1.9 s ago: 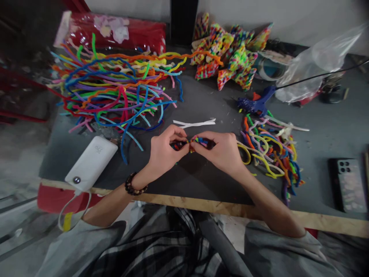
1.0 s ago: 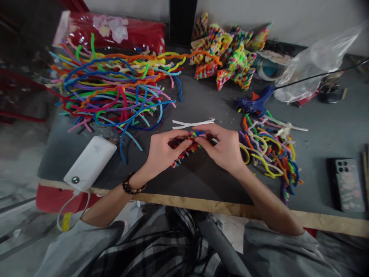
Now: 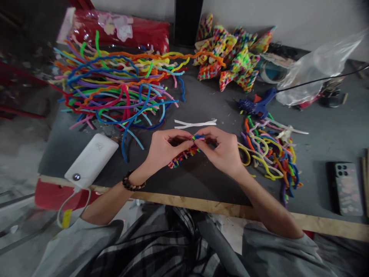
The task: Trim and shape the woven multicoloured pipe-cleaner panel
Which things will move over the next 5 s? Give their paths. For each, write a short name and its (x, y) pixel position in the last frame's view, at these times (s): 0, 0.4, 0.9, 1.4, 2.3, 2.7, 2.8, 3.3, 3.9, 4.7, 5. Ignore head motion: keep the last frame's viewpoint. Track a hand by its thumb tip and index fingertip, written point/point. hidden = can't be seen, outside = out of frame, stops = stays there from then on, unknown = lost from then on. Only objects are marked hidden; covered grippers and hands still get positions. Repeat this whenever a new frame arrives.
woven multicoloured pipe-cleaner panel: (188, 152) (188, 152) (186, 152) (185, 157) (179, 135) (178, 137) (177, 138) (178, 141) (182, 145) (179, 150) (181, 159)
left hand: (195, 143)/(193, 140) (192, 142)/(192, 142) (192, 136)/(190, 139) (192, 139)/(189, 139) (193, 137)/(189, 137) (192, 140)/(191, 138) (192, 139)/(191, 138) (191, 140)/(191, 138) (192, 143)/(193, 138) stops
right hand: (197, 141)/(195, 137) (197, 141)/(194, 138) (196, 139)/(193, 138) (195, 141)/(191, 140) (201, 136)/(196, 132) (200, 137)/(194, 134) (199, 139)/(192, 136) (201, 137)/(195, 135) (200, 142)/(192, 143) (195, 146)/(191, 147) (198, 142)/(198, 144)

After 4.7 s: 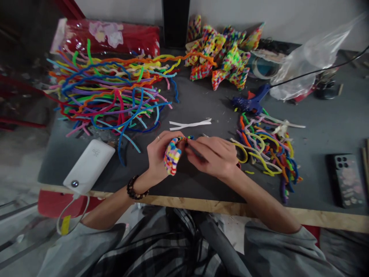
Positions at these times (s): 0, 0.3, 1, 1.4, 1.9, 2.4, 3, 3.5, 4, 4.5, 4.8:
woven multicoloured pipe-cleaner panel: (174, 152) (176, 160) (170, 152) (170, 150) (170, 145) (168, 140) (169, 142) (171, 144) (170, 147) (176, 149) (171, 151)
left hand: (185, 143)/(186, 140) (185, 145)/(186, 142) (183, 143)/(185, 141) (186, 143)/(187, 143) (189, 143)/(187, 143) (188, 139)/(185, 139) (187, 142)/(184, 140) (186, 141)/(183, 141) (187, 143)/(186, 139) (186, 142)/(178, 134) (188, 144)/(176, 137)
right hand: (190, 147)/(186, 148) (192, 143)/(192, 145) (188, 146)/(188, 139) (195, 142)/(191, 143) (197, 140)/(190, 143) (194, 139)/(188, 137) (194, 139)/(186, 140) (191, 146)/(184, 148) (189, 140)/(189, 142) (189, 142)/(188, 140) (189, 144)/(188, 142)

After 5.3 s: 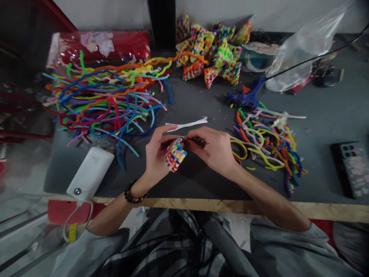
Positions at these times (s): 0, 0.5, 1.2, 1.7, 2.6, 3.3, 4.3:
woven multicoloured pipe-cleaner panel: (175, 152) (173, 135) (176, 165) (181, 158) (184, 150) stops
left hand: (189, 149)/(178, 130) (180, 139)/(177, 128) (190, 154)/(189, 149) (189, 149)/(187, 147) (192, 139)/(191, 138) (191, 139)/(189, 138) (192, 139)/(183, 129)
right hand: (190, 140)/(187, 140) (188, 137)/(187, 134) (189, 147)/(186, 143) (193, 139)/(186, 138) (200, 132)/(188, 133) (194, 133)/(196, 133) (195, 133)/(193, 133)

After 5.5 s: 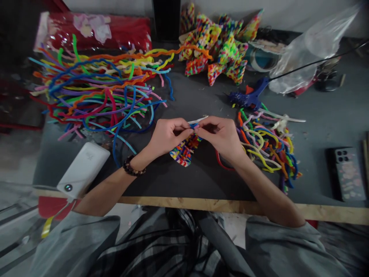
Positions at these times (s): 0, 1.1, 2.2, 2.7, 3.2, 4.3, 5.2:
left hand: (194, 131)/(190, 133) (194, 131)/(194, 130) (194, 127)/(193, 126) (194, 128)/(189, 126) (195, 130)/(188, 130) (193, 130)/(190, 129) (195, 129)/(191, 128)
right hand: (195, 129)/(196, 129) (201, 127)/(198, 127) (199, 128)/(196, 120) (196, 128)/(195, 126) (196, 129)/(194, 128) (199, 127)/(191, 126) (197, 127)/(197, 124)

